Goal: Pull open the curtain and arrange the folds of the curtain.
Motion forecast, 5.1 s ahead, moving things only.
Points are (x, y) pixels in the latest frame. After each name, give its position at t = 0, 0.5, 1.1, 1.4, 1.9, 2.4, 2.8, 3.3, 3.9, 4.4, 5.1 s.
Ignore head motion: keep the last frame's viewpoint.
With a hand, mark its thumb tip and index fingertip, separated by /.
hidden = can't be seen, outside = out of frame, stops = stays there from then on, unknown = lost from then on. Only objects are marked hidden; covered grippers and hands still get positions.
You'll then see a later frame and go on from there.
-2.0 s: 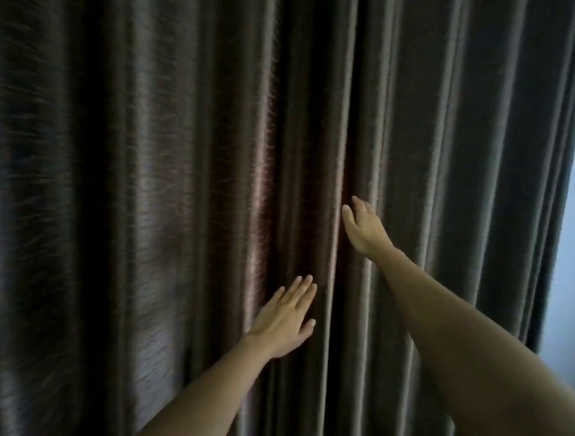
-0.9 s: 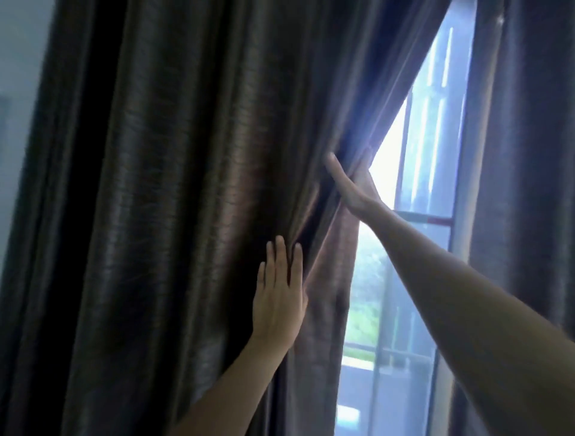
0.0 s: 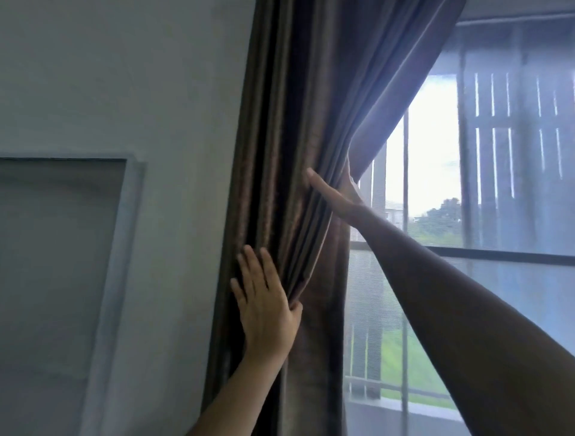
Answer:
brown curtain panel: (292, 198) (243, 190) (236, 208) (282, 217) (387, 278) (387, 278) hidden hidden hidden hidden hidden
left hand: (296, 311)/(259, 255) (231, 285)/(219, 281) (229, 291)/(214, 279) (276, 281)/(227, 247) (537, 286)/(483, 237) outside outside outside outside outside outside
right hand: (302, 170)/(331, 139) (221, 162)/(256, 133) (216, 177)/(243, 157) (289, 181)/(295, 166) outside outside outside outside outside outside outside

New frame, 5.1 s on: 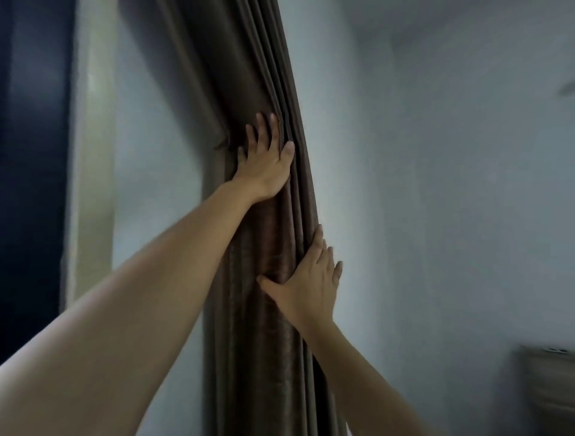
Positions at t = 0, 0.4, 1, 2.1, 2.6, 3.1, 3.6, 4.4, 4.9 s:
brown curtain panel: (268, 225) (272, 223) (294, 261) outside outside outside outside outside outside
left hand: (289, 142)/(271, 115) (282, 146)/(262, 119) (288, 176)/(215, 150) outside outside outside outside outside unknown
right hand: (257, 271)/(322, 224) (257, 274)/(306, 222) (231, 382)/(228, 272) outside/(226, 419) outside unknown

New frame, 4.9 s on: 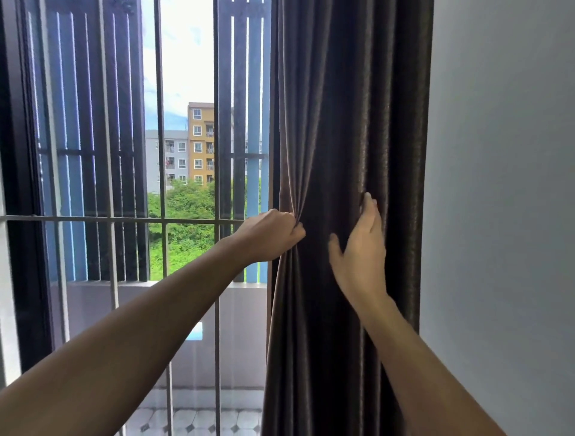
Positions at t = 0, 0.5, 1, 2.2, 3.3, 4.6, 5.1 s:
brown curtain panel: (346, 216) (350, 225) (352, 218) (353, 219) (329, 211) (325, 201) (327, 200)
left hand: (302, 220)/(281, 237) (302, 221)/(282, 238) (310, 224)/(290, 238) (335, 234)/(305, 242) (324, 231)/(312, 241) (312, 243)/(311, 253) (312, 242)/(317, 249)
right hand: (336, 237)/(367, 196) (306, 327)/(303, 282) (303, 321)/(297, 285) (302, 333)/(292, 278) (318, 314)/(309, 272) (343, 222)/(317, 231) (342, 218)/(321, 228)

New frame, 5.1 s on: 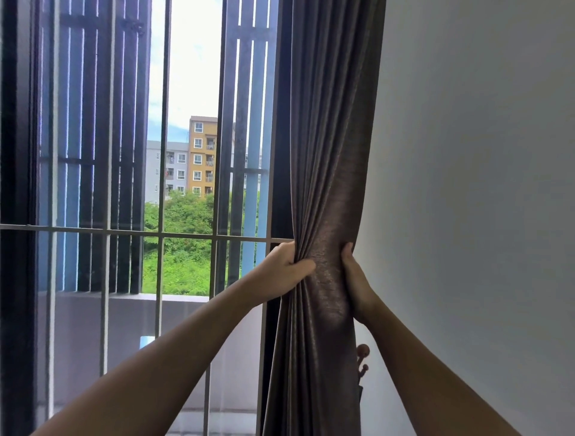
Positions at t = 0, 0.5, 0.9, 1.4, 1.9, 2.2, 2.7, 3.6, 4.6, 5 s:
brown curtain panel: (325, 220) (336, 228) (330, 226) (335, 219) (326, 225) (328, 223) (335, 227) (333, 233) (345, 269) (342, 276)
left hand: (310, 262)/(315, 270) (309, 265)/(304, 271) (304, 263)/(300, 270) (314, 262)/(304, 270) (305, 254)/(298, 256) (310, 254)/(303, 255) (327, 257)/(323, 259) (357, 270)/(328, 247) (363, 313)/(343, 272) (362, 312)/(341, 276)
right hand: (340, 239)/(319, 248) (367, 241)/(335, 249) (359, 240)/(328, 251) (356, 247)/(333, 255) (342, 246)/(323, 249) (340, 250)/(315, 257) (322, 289)/(322, 266) (300, 326)/(320, 284) (293, 390)/(308, 356) (297, 394)/(304, 377)

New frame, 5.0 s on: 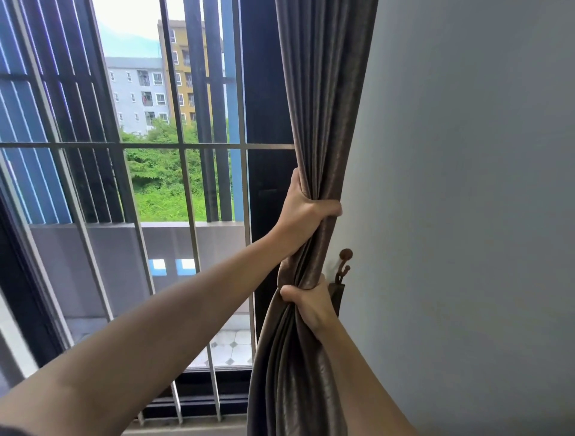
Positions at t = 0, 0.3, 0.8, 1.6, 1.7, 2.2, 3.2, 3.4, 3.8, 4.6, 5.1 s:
brown curtain panel: (321, 175) (319, 177) (342, 176) (410, 181) (404, 177) (381, 183) (304, 192) (305, 191) (306, 187) (313, 175) (313, 177)
brown fabric tieback strap: (336, 298) (336, 298) (337, 316) (338, 344) (335, 341) (305, 331) (255, 365) (241, 380) (235, 373) (337, 362) (346, 357)
left hand: (340, 210)/(321, 177) (338, 212)/(320, 176) (359, 210)/(339, 174) (344, 286)/(337, 287) (345, 295)/(337, 288) (330, 293)/(321, 294) (281, 276)/(274, 286) (286, 277)/(275, 292) (294, 285)/(286, 304) (332, 283)/(335, 300) (341, 280)/(348, 285)
right hand: (277, 289)/(283, 275) (275, 288)/(279, 277) (287, 290)/(301, 274) (387, 284)/(390, 275) (382, 281)/(384, 271) (361, 278)/(358, 266) (270, 263)/(297, 240) (272, 252)/(310, 218) (286, 236)/(311, 214) (292, 204)/(311, 201) (299, 199)/(319, 192)

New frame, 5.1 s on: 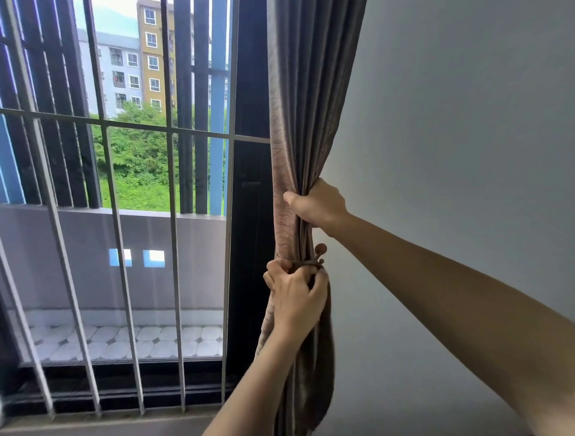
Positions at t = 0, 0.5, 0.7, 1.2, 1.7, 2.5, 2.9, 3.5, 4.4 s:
brown curtain panel: (298, 171) (289, 169) (288, 167) (296, 175) (315, 179) (328, 184) (327, 184) stops
brown fabric tieback strap: (321, 328) (311, 283) (322, 275) (313, 284) (341, 278) (316, 281) (311, 284) (307, 283) (300, 280)
left hand: (318, 268)/(323, 273) (311, 264)/(274, 246) (317, 247)/(275, 243) (302, 251)/(281, 252) (320, 257)/(297, 253) (309, 278)/(313, 263) (310, 277)/(313, 262) (303, 270)/(308, 241) (284, 259)/(290, 267)
right hand: (284, 190)/(302, 187) (278, 188)/(295, 187) (275, 186)/(294, 186) (309, 248)/(308, 214) (336, 249)/(331, 244) (326, 251)/(313, 246) (306, 278)/(302, 253) (294, 266)/(301, 246) (291, 256)/(305, 244)

